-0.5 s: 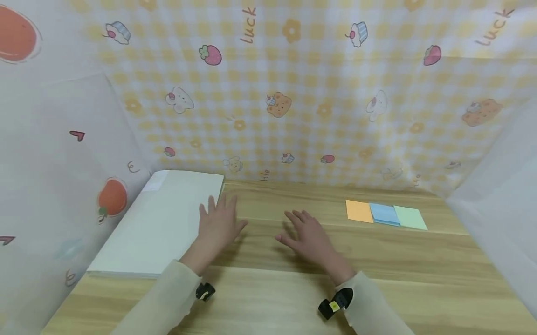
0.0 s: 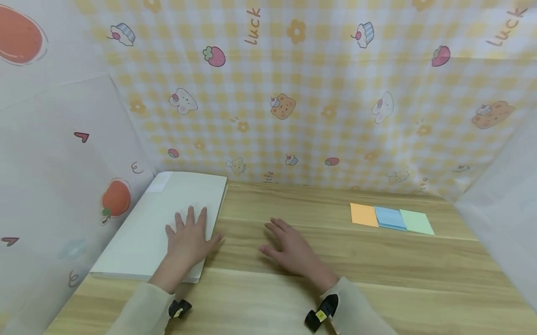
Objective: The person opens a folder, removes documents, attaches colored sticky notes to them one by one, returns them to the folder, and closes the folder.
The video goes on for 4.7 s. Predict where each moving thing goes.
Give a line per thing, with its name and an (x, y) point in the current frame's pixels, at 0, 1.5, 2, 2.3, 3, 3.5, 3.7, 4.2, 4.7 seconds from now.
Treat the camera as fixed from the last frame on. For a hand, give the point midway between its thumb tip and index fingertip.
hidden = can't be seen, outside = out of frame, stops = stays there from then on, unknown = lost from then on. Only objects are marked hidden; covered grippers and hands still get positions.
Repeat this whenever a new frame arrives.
pale cream clip folder: (166, 223) (187, 233) (198, 237) (198, 237) (205, 238) (207, 238) (210, 240) (219, 243) (234, 246)
left hand: (209, 223) (216, 240) (220, 247) (214, 243) (176, 226) (178, 226) (181, 227) (189, 231) (205, 236)
right hand: (259, 237) (234, 245) (231, 249) unknown

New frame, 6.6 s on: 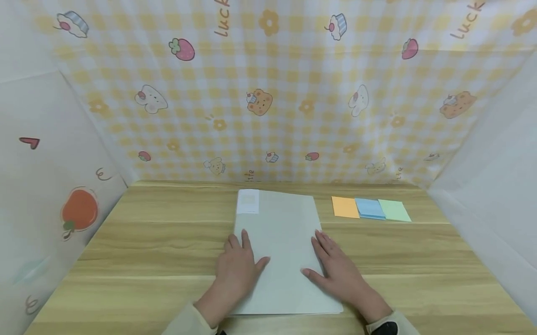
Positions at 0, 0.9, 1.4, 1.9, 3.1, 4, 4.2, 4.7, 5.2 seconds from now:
pale cream clip folder: (281, 249) (281, 248) (280, 249) (281, 250) (262, 234) (227, 245) (219, 246) (210, 245) (207, 243)
left hand: (252, 247) (288, 296) (286, 296) (285, 291) (246, 271) (190, 273) (169, 279) (170, 290) (169, 260)
right hand: (306, 255) (307, 252) (307, 252) (321, 236) (303, 257) unknown

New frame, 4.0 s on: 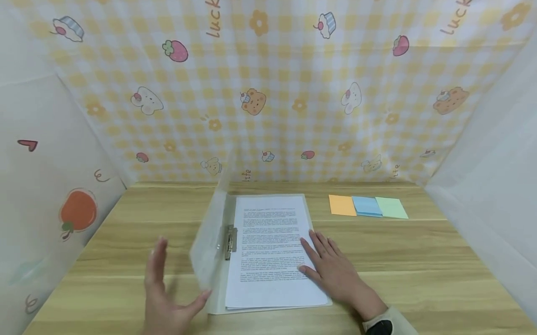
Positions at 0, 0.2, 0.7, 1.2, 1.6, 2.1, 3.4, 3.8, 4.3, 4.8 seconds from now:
pale cream clip folder: (220, 242) (211, 243) (200, 241) (200, 240) (204, 243) (207, 245) (208, 240) (208, 240) (210, 239) (206, 237)
left hand: (182, 270) (161, 275) (160, 284) (163, 257) (158, 258) (156, 262) (206, 260) (222, 262) (225, 266) (227, 268)

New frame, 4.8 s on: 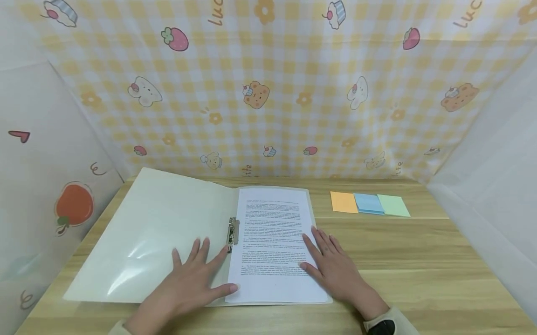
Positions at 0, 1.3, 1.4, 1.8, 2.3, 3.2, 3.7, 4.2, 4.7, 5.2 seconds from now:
pale cream clip folder: (206, 234) (206, 233) (206, 233) (205, 233) (203, 228) (191, 202) (187, 214) (187, 215) (186, 218) (191, 226)
left hand: (228, 266) (232, 266) (231, 264) (227, 251) (226, 242) (223, 212) (227, 212) (229, 212) (226, 221) (223, 251)

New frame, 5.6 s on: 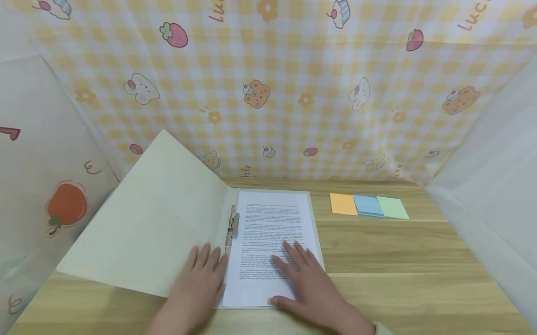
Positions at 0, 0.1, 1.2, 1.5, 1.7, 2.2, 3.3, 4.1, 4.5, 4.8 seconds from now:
pale cream clip folder: (191, 228) (191, 228) (177, 235) (165, 234) (160, 233) (154, 230) (142, 228) (117, 214) (110, 209) (109, 209)
left hand: (221, 272) (216, 272) (210, 283) (197, 280) (191, 280) (192, 277) (193, 276) (160, 258) (148, 252) (145, 254)

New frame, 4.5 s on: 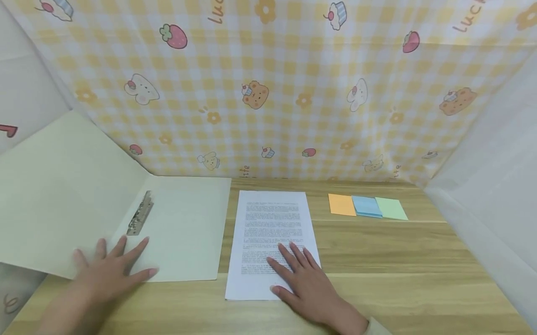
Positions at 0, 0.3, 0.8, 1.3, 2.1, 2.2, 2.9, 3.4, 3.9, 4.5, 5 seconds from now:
stack of printed documents: (273, 243) (273, 237) (270, 234) (266, 231) stops
orange sticky note pad: (341, 205) (341, 205) (341, 205) (341, 205) (337, 202) (338, 203) (336, 205) (334, 215) (323, 218) (303, 237) (288, 248)
left hand: (147, 252) (143, 253) (148, 247) (214, 231) (242, 237) unknown
right hand: (267, 275) (266, 268) (273, 260) (302, 238) (337, 203) (338, 202) (334, 206) (330, 211) (317, 214) (294, 228) (282, 240)

